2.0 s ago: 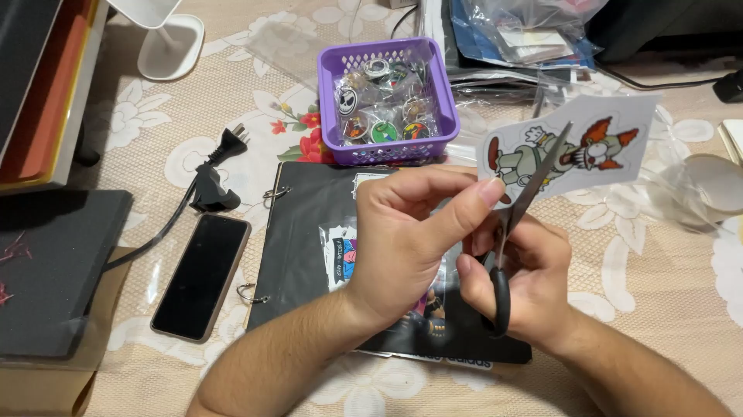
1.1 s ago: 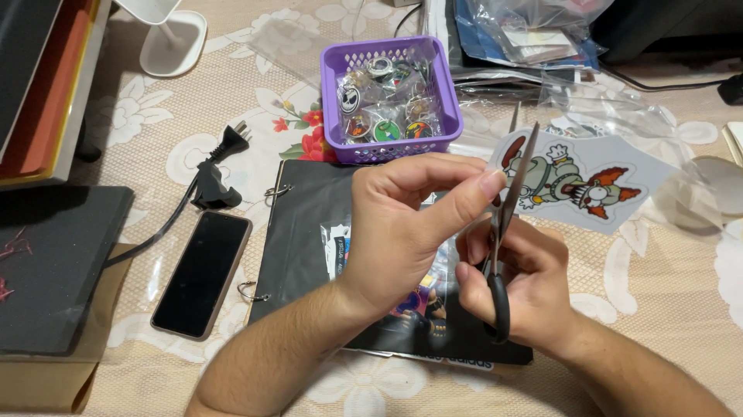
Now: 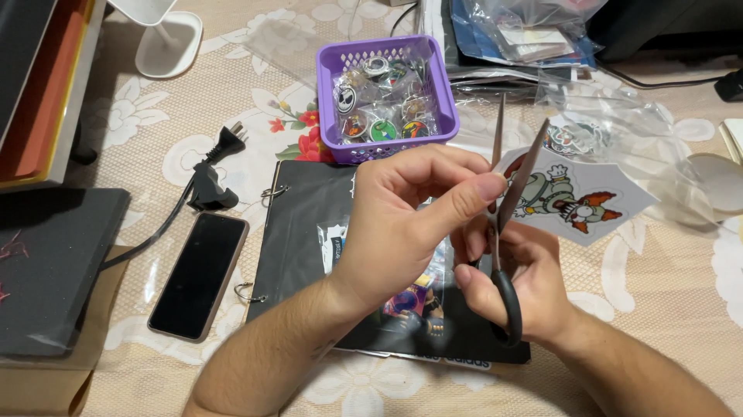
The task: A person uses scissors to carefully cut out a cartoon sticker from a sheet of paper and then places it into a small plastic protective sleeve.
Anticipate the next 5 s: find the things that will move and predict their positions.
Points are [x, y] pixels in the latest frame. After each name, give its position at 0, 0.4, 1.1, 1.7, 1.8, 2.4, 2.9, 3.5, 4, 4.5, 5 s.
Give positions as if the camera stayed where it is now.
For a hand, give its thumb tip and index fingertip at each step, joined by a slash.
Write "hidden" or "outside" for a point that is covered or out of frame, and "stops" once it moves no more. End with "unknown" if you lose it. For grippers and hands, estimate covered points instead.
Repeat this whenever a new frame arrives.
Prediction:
black-handled scissors: [497, 227] [497, 227] [504, 227] [513, 226] [513, 226] [519, 230] [498, 234] [502, 237] [514, 235] [526, 228] [530, 233]
cartoon clown sticker: [569, 197] [564, 194] [572, 188] [574, 165] [572, 163] [551, 144] [552, 182] [551, 179] [543, 159] [534, 155] [507, 173]
left hand: [493, 183]/[484, 207] [493, 185]/[481, 209] [500, 187]/[492, 209] [510, 193]/[498, 216] [511, 194]/[496, 217] [517, 205]/[502, 234] [488, 182]/[479, 163] [490, 187]/[487, 193] [494, 190]/[491, 197] [507, 203]/[504, 220] [521, 235]/[513, 224]
right hand: [458, 271]/[477, 261] [457, 269]/[478, 264] [463, 265]/[484, 260] [470, 264]/[495, 265] [470, 262]/[497, 267] [477, 260]/[500, 263] [458, 276]/[481, 271] [463, 268]/[484, 264] [473, 261]/[498, 261] [479, 256]/[504, 258] [484, 262]/[483, 254]

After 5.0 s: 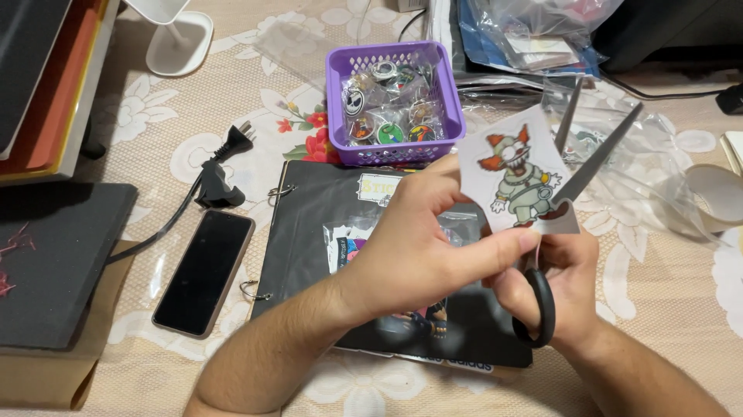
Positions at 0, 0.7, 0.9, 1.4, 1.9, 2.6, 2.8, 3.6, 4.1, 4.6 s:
black-handled scissors: [537, 236] [528, 235] [529, 234] [533, 232] [533, 232] [537, 227] [538, 225] [529, 221] [533, 226] [534, 229]
cartoon clown sticker: [519, 176] [506, 190] [508, 196] [510, 198] [509, 201] [511, 192] [509, 185] [502, 170] [505, 183] [507, 184]
left hand: [532, 236]/[523, 226] [505, 196]/[484, 237] [508, 200]/[479, 236] [508, 201]/[474, 235] [511, 201]/[472, 239] [506, 193]/[478, 234] [503, 189]/[491, 214] [502, 176]/[500, 182] [513, 203]/[515, 206] [517, 207]/[492, 230]

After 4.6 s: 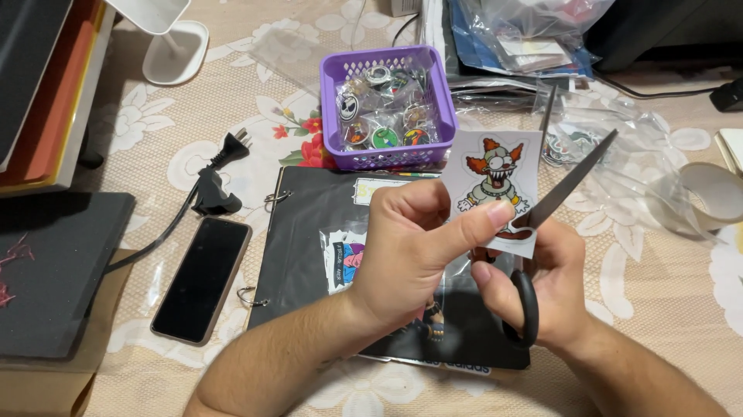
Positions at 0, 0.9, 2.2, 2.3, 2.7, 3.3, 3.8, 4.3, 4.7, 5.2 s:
black-handled scissors: [526, 232] [524, 232] [525, 236] [525, 236] [523, 238] [519, 239] [526, 239] [525, 238] [515, 226] [511, 242]
cartoon clown sticker: [495, 189] [494, 189] [512, 179] [514, 182] [511, 182] [506, 184] [512, 189] [512, 189] [495, 199] [481, 216]
left hand: [505, 211]/[482, 235] [502, 209]/[497, 214] [500, 205]/[498, 220] [502, 207]/[501, 226] [494, 208]/[492, 210] [493, 208]/[488, 210] [501, 213]/[494, 226] [503, 213]/[501, 232] [512, 239]/[493, 173] [487, 190]/[480, 204]
right hand: [479, 266]/[490, 249] [478, 266]/[492, 258] [482, 272]/[500, 269] [482, 270]/[491, 263] [484, 272]/[496, 265] [480, 277]/[495, 269] [485, 277]/[499, 272] [483, 272]/[496, 269] [475, 278]/[470, 250] [476, 285]/[479, 274]

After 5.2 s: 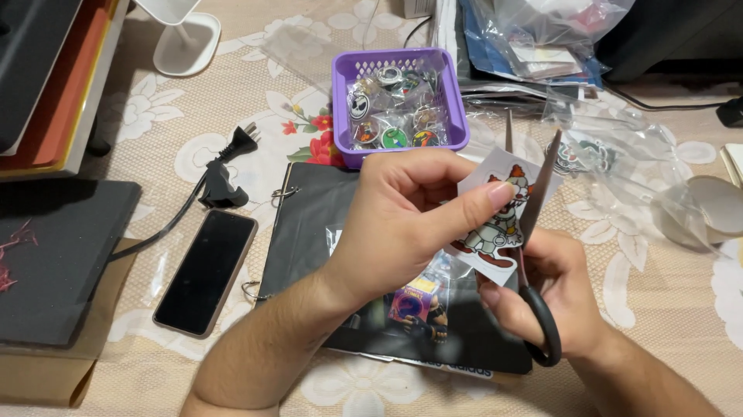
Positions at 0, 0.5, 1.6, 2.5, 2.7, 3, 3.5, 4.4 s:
black-handled scissors: [521, 246] [519, 245] [535, 236] [544, 226] [544, 225] [544, 227] [551, 223] [548, 219]
cartoon clown sticker: [498, 218] [496, 219] [510, 227] [523, 226] [523, 226] [520, 226] [535, 230] [528, 226]
left hand: [506, 192]/[497, 206] [505, 195]/[495, 212] [513, 198]/[508, 211] [516, 202]/[503, 219] [514, 202]/[500, 223] [513, 197]/[496, 227] [522, 209]/[493, 238] [516, 202]/[474, 235]
right hand: [486, 287]/[489, 276] [483, 281]/[481, 267] [489, 279]/[495, 277] [495, 273]/[511, 274] [495, 271]/[514, 273] [489, 277]/[506, 270] [494, 267]/[516, 271] [493, 269]/[516, 272]

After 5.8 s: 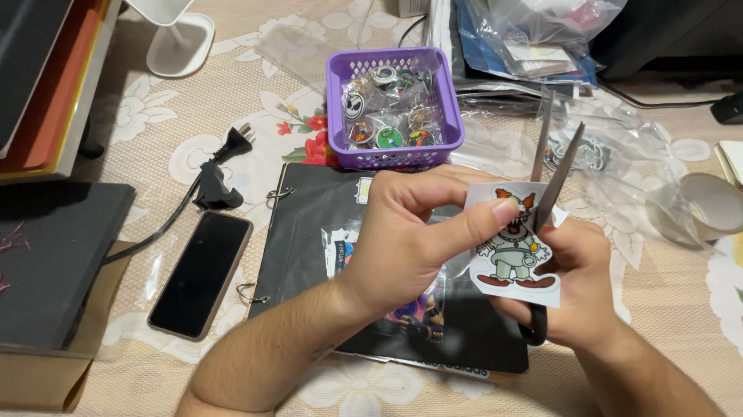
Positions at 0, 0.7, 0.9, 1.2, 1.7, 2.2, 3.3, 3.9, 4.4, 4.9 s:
black-handled scissors: [539, 229] [543, 231] [542, 232] [540, 235] [530, 253] [559, 230] [545, 228] [541, 227] [543, 230] [530, 237]
cartoon clown sticker: [513, 242] [518, 253] [516, 253] [508, 251] [468, 249] [509, 192] [498, 189] [498, 189] [499, 183] [493, 178]
left hand: [511, 208]/[513, 211] [516, 217]/[522, 210] [517, 216]/[521, 211] [518, 216]/[509, 227] [491, 219]/[466, 232] [525, 219]/[523, 231] [499, 201]/[508, 199] [499, 201]/[507, 198] [497, 191]/[492, 203] [490, 186]/[487, 193]
right hand: [491, 289]/[507, 263] [490, 290]/[510, 257] [485, 290]/[503, 247] [481, 290]/[499, 244] [493, 286]/[515, 286] [508, 260]/[527, 255] [495, 262]/[517, 256] [493, 255]/[514, 252] [496, 261]/[524, 264] [487, 274]/[513, 274]

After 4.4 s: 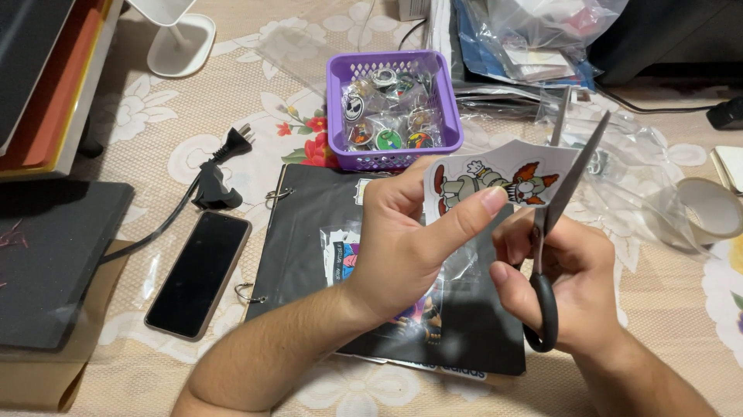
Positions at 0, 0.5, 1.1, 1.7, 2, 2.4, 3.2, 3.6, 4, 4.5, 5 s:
black-handled scissors: [540, 233] [527, 240] [515, 247] [519, 245] [520, 246] [525, 244] [547, 233] [545, 232] stops
cartoon clown sticker: [497, 185] [490, 181] [483, 177] [487, 184] [489, 184] [491, 190] [509, 204] [507, 207] [508, 207] [505, 202] [501, 191]
left hand: [495, 194]/[489, 206] [487, 188]/[485, 196] [482, 184]/[479, 187] [493, 191]/[469, 214] [493, 192]/[472, 214] [493, 195]/[464, 221] [510, 218]/[511, 208] [517, 224]/[515, 231] [520, 227]/[516, 238] [514, 222]/[513, 227] [502, 209]/[496, 207]
right hand: [493, 263]/[521, 266] [485, 276]/[510, 276] [478, 283]/[504, 283] [482, 287]/[505, 279] [482, 283]/[508, 277] [486, 280]/[509, 276] [501, 268]/[530, 277] [501, 266]/[526, 272] [500, 266]/[524, 269] [499, 262]/[520, 263] [499, 260]/[527, 263]

